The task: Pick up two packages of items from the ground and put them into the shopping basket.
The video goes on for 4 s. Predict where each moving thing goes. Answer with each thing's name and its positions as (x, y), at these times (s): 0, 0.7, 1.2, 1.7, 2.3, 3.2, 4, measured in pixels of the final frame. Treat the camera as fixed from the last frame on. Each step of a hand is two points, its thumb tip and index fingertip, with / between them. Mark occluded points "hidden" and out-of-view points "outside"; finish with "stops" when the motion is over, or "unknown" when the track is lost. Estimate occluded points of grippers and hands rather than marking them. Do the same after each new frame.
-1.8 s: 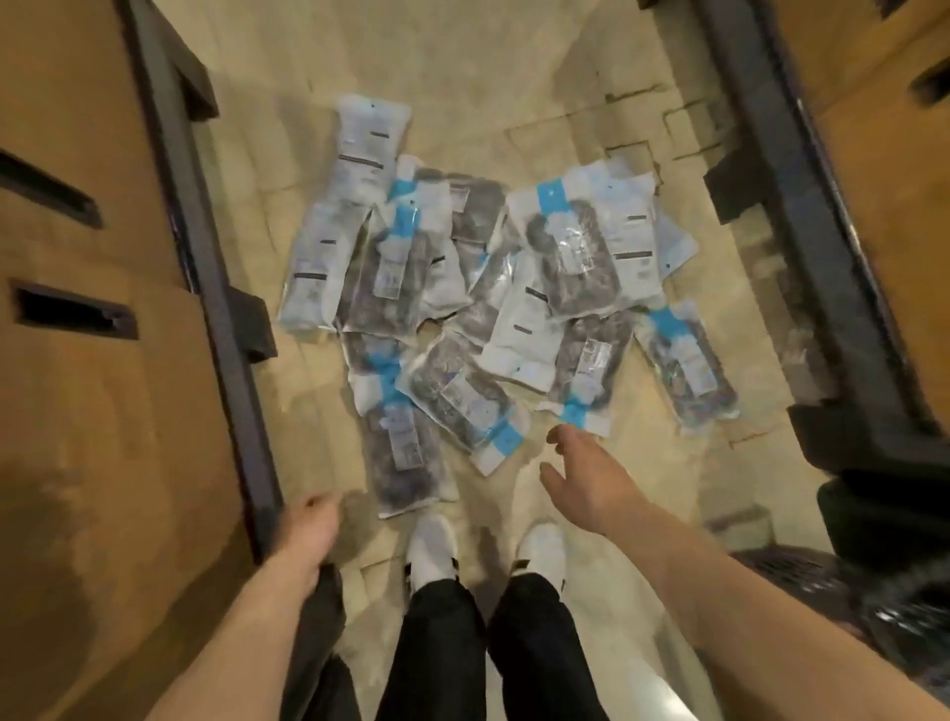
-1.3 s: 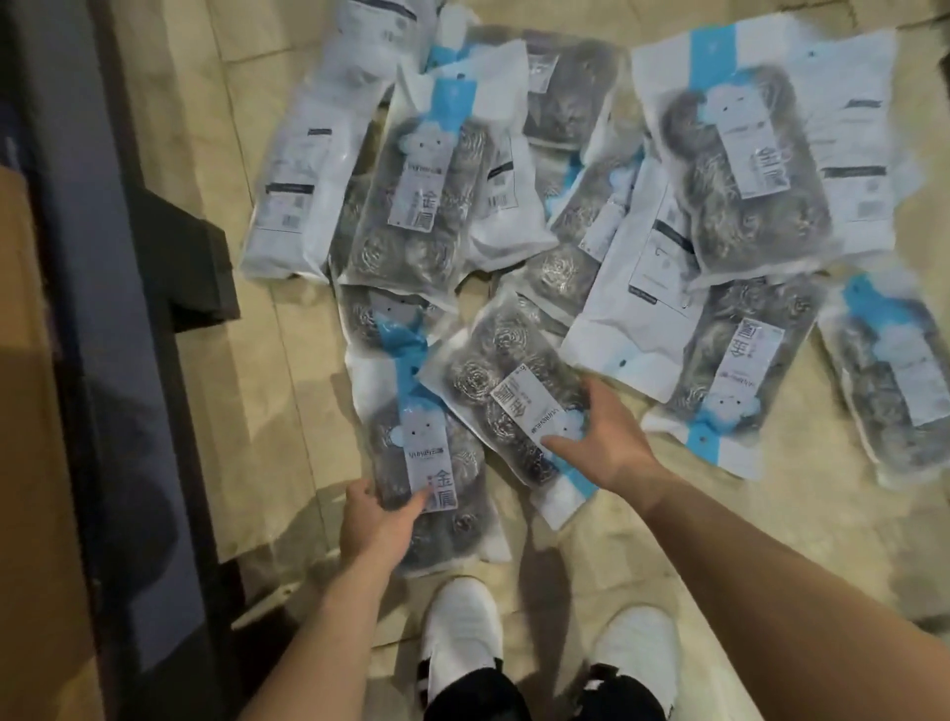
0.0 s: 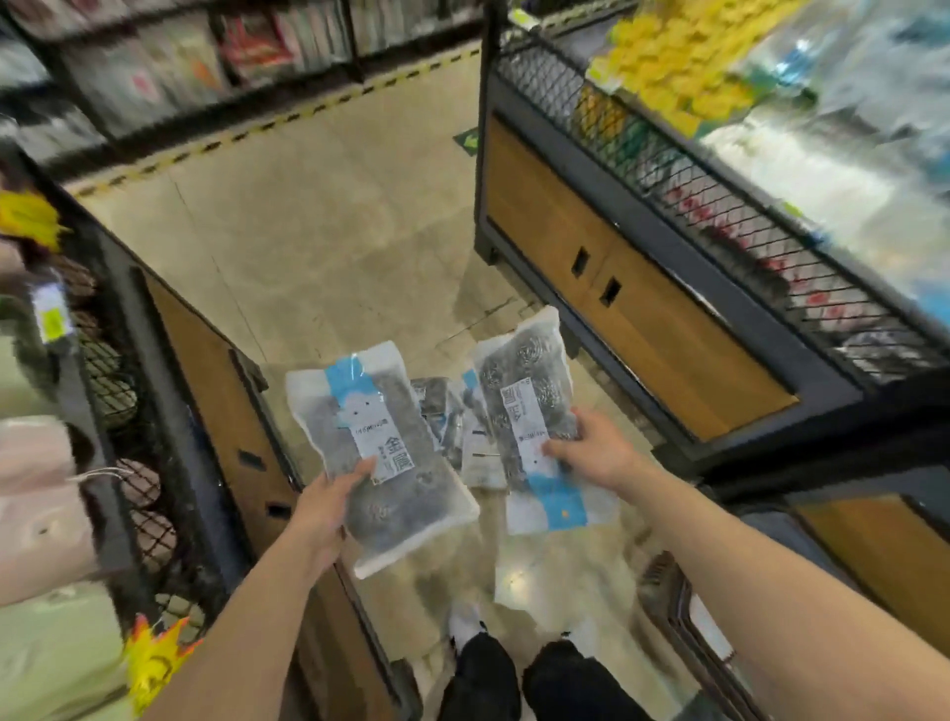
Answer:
pack of steel wool scourers: (382, 453) (744, 512) outside outside (838, 615) (754, 608) (895, 648)
pack of steel wool scourers: (534, 424) outside outside outside outside (780, 668) outside
left hand: (378, 457)/(370, 455) (743, 513)/(716, 490) outside outside (834, 614)/(804, 598) (738, 609)/(718, 590) (790, 542)/(757, 526)
right hand: (539, 448)/(544, 426) outside outside outside outside (789, 683)/(801, 683) outside

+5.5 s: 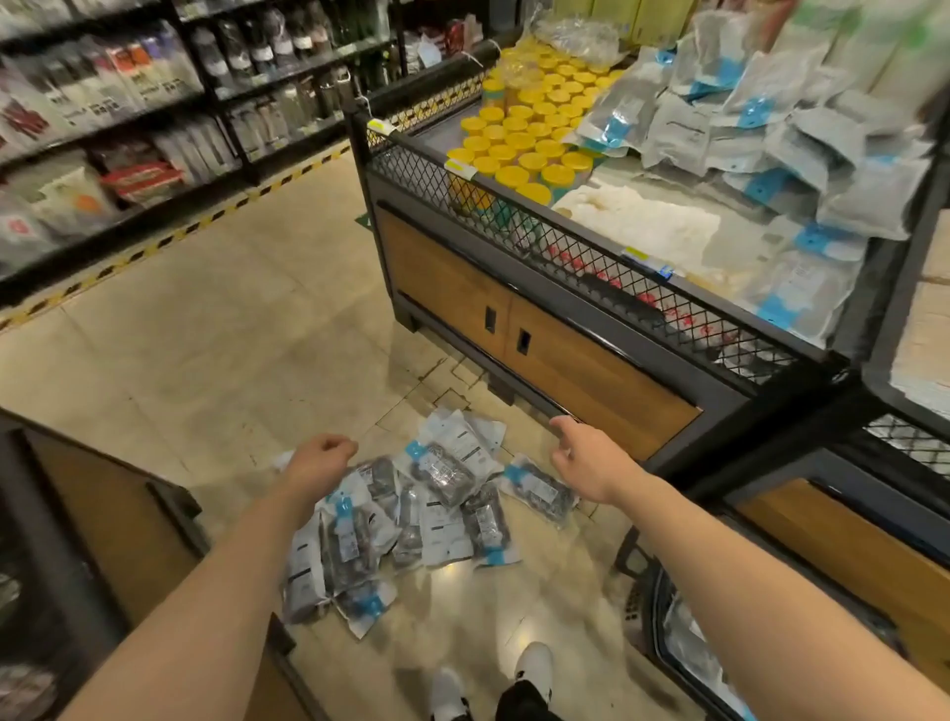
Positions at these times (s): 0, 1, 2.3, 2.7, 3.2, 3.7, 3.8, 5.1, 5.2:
pack of steel wool scourers: (439, 470) (439, 470) (435, 468) (439, 456) (432, 421) (469, 338) (485, 342) outside outside
pack of steel wool scourers: (488, 525) (488, 525) (516, 513) (531, 482) (541, 431) (660, 418) (683, 427) outside outside
left hand: (353, 441)/(351, 444) (424, 495)/(416, 500) (453, 468)/(434, 481) (454, 463)/(437, 470) (449, 430)/(398, 437) (487, 350)/(440, 351) (498, 361)/(459, 351) outside/(874, 657) outside/(875, 659)
right hand: (551, 447)/(548, 419) (481, 501)/(490, 489) (511, 510)/(516, 507) (528, 475)/(537, 479) (538, 424)/(550, 422) (649, 404)/(665, 402) (672, 411)/(687, 409) outside outside

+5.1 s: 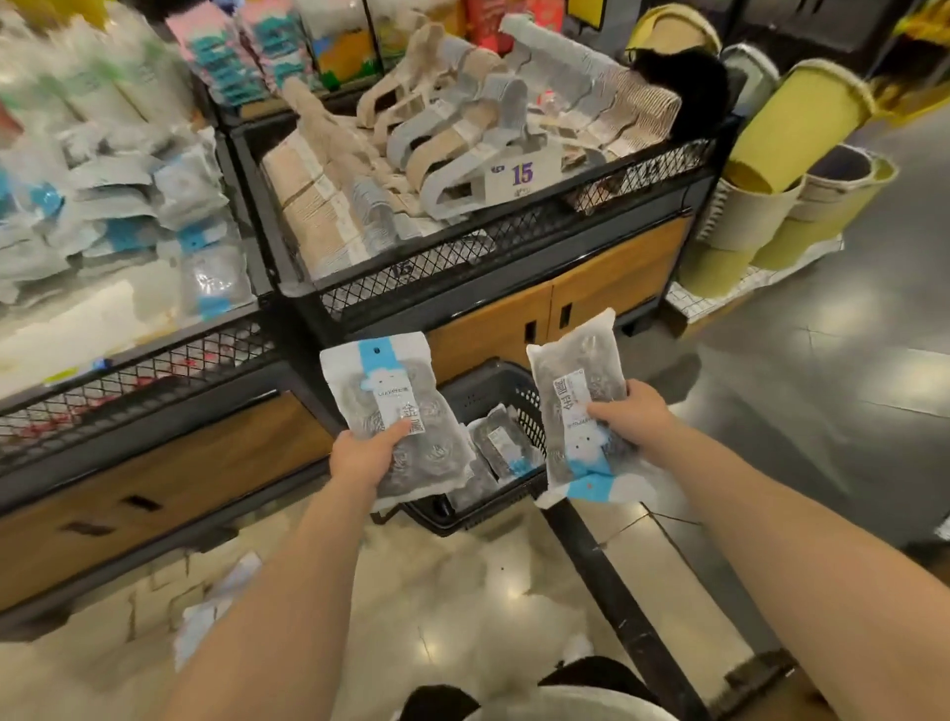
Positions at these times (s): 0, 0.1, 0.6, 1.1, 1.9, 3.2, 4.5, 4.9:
pack of steel wool scourers: (398, 418) (410, 413) (426, 406) (446, 446) (458, 453) stops
pack of steel wool scourers: (586, 410) (589, 402) (538, 391) (510, 429) (503, 440) stops
left hand: (414, 414)/(381, 428) (425, 409)/(390, 425) (439, 403)/(418, 424) (453, 450)/(446, 457) (466, 460)/(452, 467) (181, 525)/(182, 537) outside (233, 709)/(240, 719)
right hand: (580, 407)/(596, 397) (585, 399)/(601, 389) (532, 384)/(544, 376) (514, 422)/(516, 420) (513, 441)/(515, 426) (366, 376)/(376, 383) (162, 628)/(185, 619) (241, 621)/(249, 612)

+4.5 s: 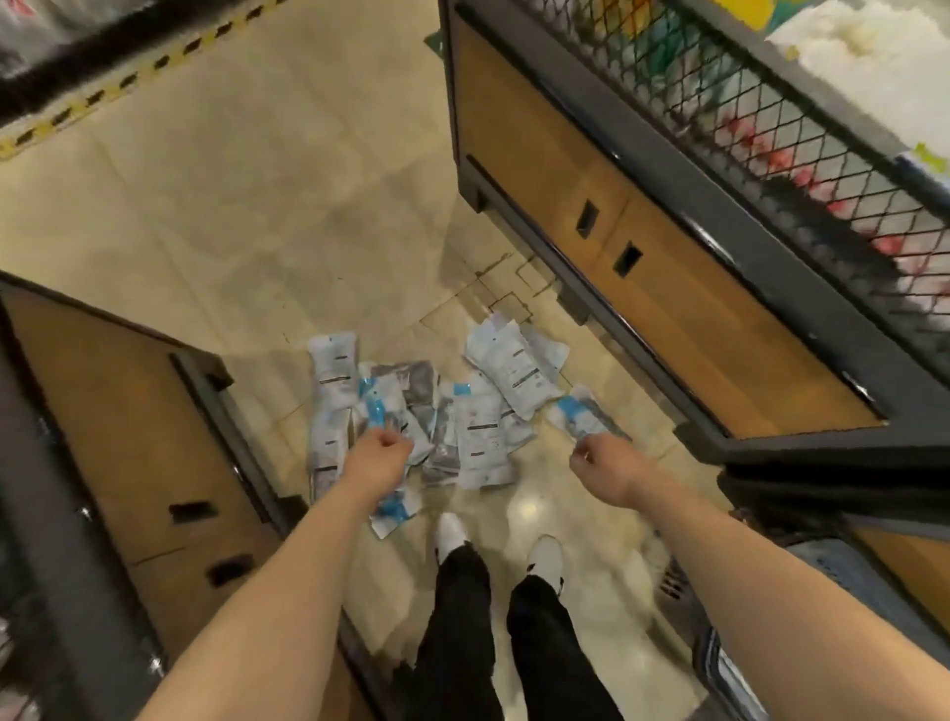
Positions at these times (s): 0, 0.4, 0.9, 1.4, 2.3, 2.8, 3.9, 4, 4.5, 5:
white-backed pack of steel wool scourers: (481, 434) (481, 434) (485, 434) (461, 446) (342, 407) (571, 496) outside outside outside (789, 646)
white-backed pack of steel wool scourers: (517, 369) (517, 369) (517, 368) (518, 398) (624, 448) outside outside outside outside (843, 720)
left hand: (400, 439)/(402, 449) (463, 440)/(457, 447) (482, 429)/(464, 434) (459, 423)/(441, 429) (313, 396)/(317, 391) (638, 509)/(600, 480) outside outside outside (839, 678)/(838, 664)
right hand: (571, 450)/(576, 456) (530, 411)/(537, 410) (515, 383)/(539, 374) (519, 413)/(537, 402) (645, 512)/(696, 498) outside outside outside outside outside

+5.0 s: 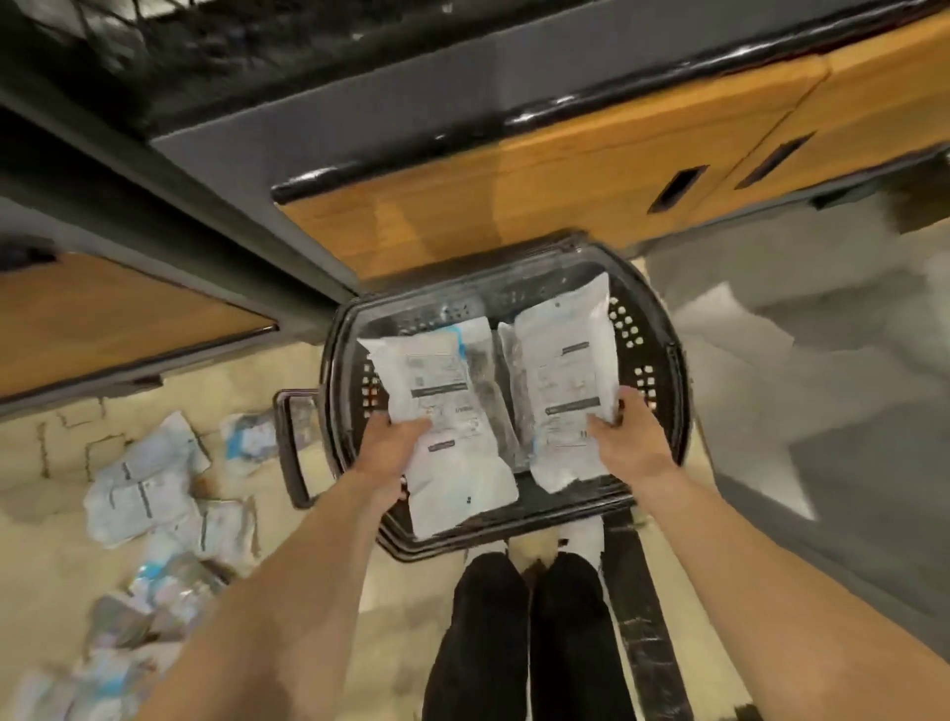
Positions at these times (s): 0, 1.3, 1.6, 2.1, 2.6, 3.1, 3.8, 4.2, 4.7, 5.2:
white-backed pack of steel wool scourers: (439, 427) (467, 410) stops
white-backed pack of steel wool scourers: (567, 384) (543, 408) stops
pack of steel wool scourers: (153, 715) (153, 715) (153, 715) (153, 715) (153, 715) (153, 715) (153, 715) (157, 703) (152, 706) outside
pack of steel wool scourers: (196, 599) (196, 599) (196, 599) (196, 599) (196, 599) (196, 599) (196, 599) (188, 594) (184, 599) (61, 696)
left hand: (435, 429)/(435, 412) (378, 451)/(356, 444) (117, 607)/(120, 623) unknown
right hand: (592, 420)/(602, 411) (528, 431)/(534, 377) (404, 500)/(404, 378) unknown

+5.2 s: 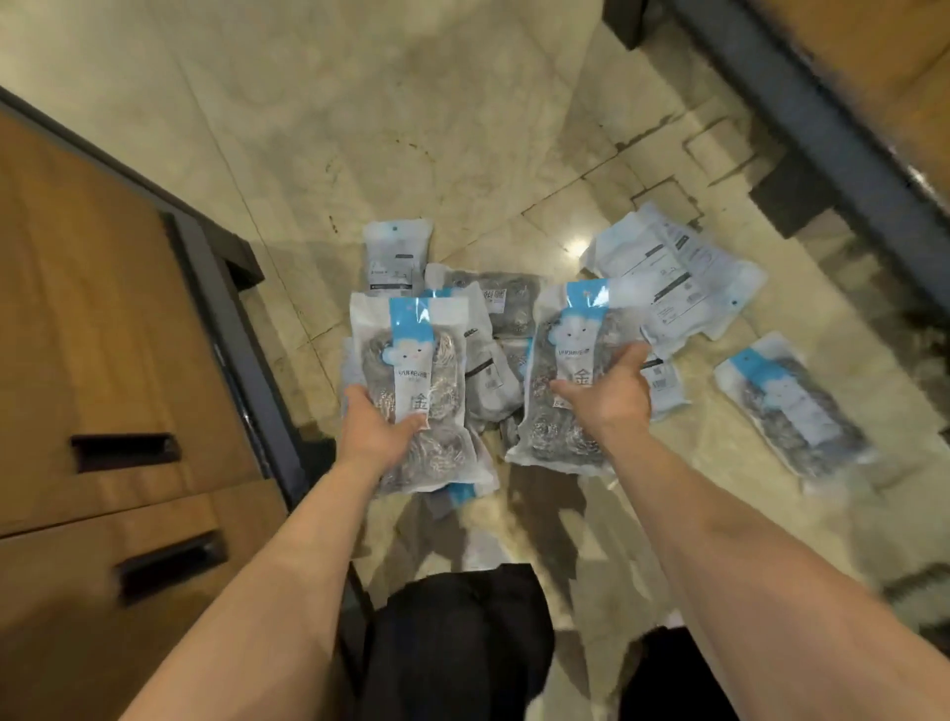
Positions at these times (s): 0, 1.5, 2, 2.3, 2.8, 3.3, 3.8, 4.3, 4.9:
pack of steel wool scourers: (417, 391) hidden hidden hidden outside outside outside stops
pack of steel wool scourers: (576, 376) hidden hidden hidden outside outside outside stops

